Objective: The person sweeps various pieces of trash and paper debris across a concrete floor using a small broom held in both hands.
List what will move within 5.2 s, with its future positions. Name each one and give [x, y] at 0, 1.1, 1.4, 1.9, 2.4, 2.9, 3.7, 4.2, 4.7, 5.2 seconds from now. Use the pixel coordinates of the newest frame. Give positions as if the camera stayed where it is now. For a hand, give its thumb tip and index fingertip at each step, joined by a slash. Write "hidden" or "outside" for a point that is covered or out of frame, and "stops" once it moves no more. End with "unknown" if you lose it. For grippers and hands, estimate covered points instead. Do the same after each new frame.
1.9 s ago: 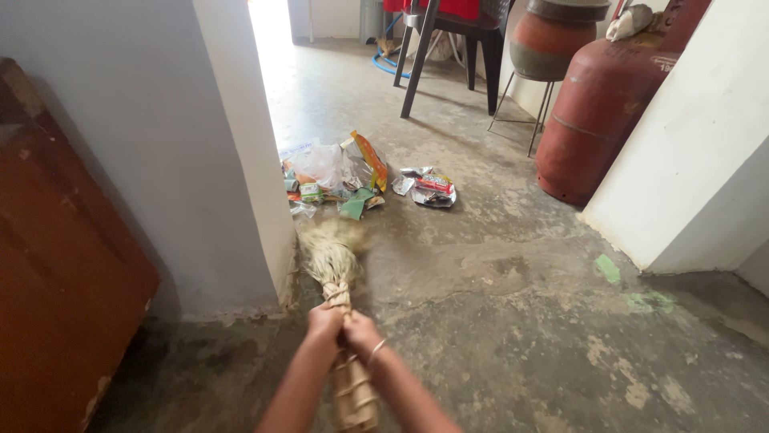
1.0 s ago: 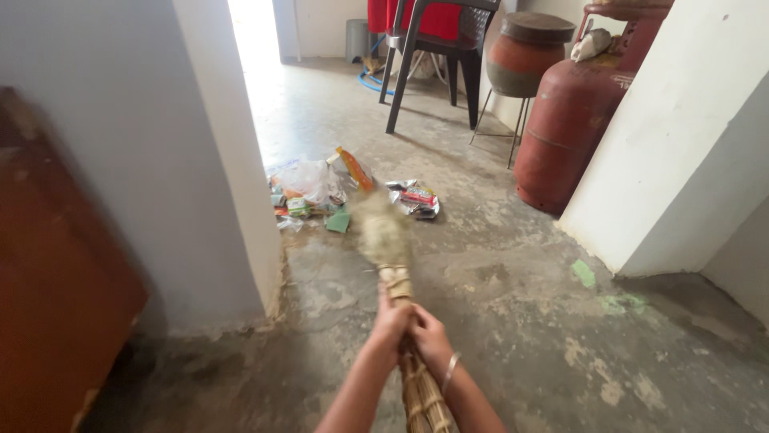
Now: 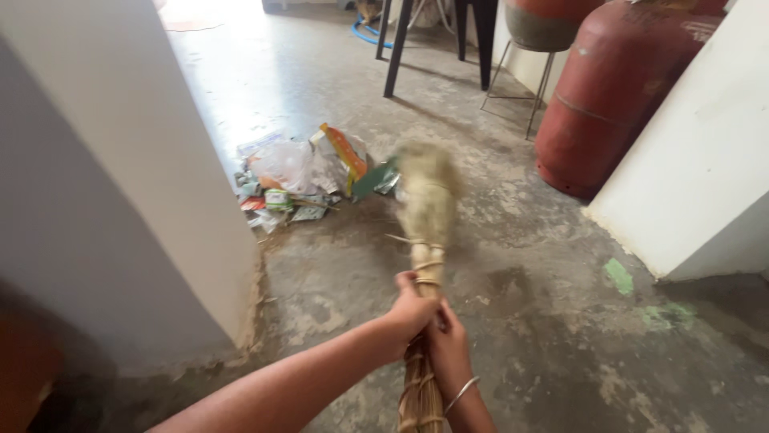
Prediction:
straw hand broom: [427, 265] [310, 255] [287, 251] [401, 281] [320, 266] [296, 311] [404, 234] [320, 241] [250, 249] [248, 251]
large orange snack bag: [341, 154] [236, 147] [215, 147] [224, 150] [224, 150] [224, 150] [224, 150] [224, 150] [193, 150] [130, 113]
green paper strip: [374, 178] [264, 192] [232, 216] [253, 233] [253, 233] [253, 233] [253, 233] [253, 233] [225, 241] [213, 229]
red and silver foil wrapper: [246, 198] [246, 198] [246, 198] [246, 198] [246, 198] [246, 198] [246, 198] [246, 198] [194, 183] [162, 161]
small crumpled silver wrapper: [379, 168] [314, 152] [327, 150] [327, 150] [327, 150] [327, 150] [327, 150] [289, 153] [267, 140] [267, 140]
white plastic bag: [286, 164] [205, 167] hidden hidden hidden hidden hidden hidden hidden hidden
small green and white packet: [278, 200] [213, 207] hidden hidden hidden hidden hidden hidden hidden hidden
left hand: [430, 306]/[410, 280] [323, 277]/[312, 267] [301, 266]/[288, 259] [395, 311]/[398, 289] [326, 285]/[322, 274] [299, 332]/[304, 324] [414, 249]/[417, 241] [325, 271]/[326, 263] [259, 272]/[246, 267] [267, 283]/[260, 264]
right hand: [426, 315]/[431, 298] [322, 284]/[314, 276] [300, 273]/[294, 271] [397, 316]/[396, 313] [330, 292]/[324, 293] [301, 339]/[299, 334] [413, 249]/[407, 247] [330, 270]/[330, 263] [253, 286]/[275, 265] [273, 313]/[274, 282]

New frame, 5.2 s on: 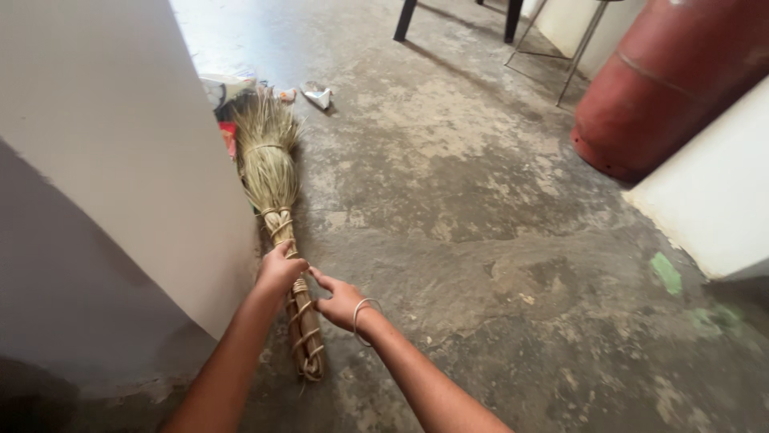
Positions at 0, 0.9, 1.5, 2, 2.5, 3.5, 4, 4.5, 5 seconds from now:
straw hand broom: [279, 226] [240, 212] [240, 212] hidden hidden hidden hidden hidden hidden
green paper strip: [249, 209] [221, 173] hidden hidden hidden hidden hidden hidden hidden
left hand: [301, 263]/[289, 238] [511, 194]/[502, 128] unknown
right hand: [313, 303]/[311, 264] [673, 217]/[676, 130] unknown

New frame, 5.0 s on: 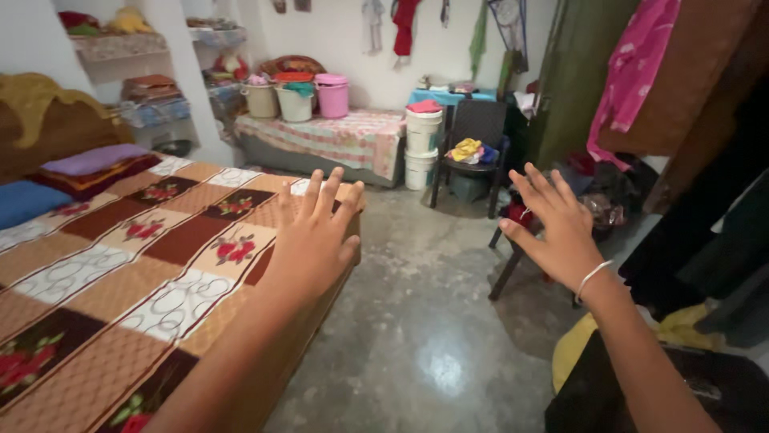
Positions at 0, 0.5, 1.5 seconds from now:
left hand: [355, 242]/[357, 186] [387, 231]/[388, 181] [340, 200]/[345, 172]
right hand: [502, 227]/[514, 175] [489, 230]/[489, 198] [464, 191]/[467, 164]

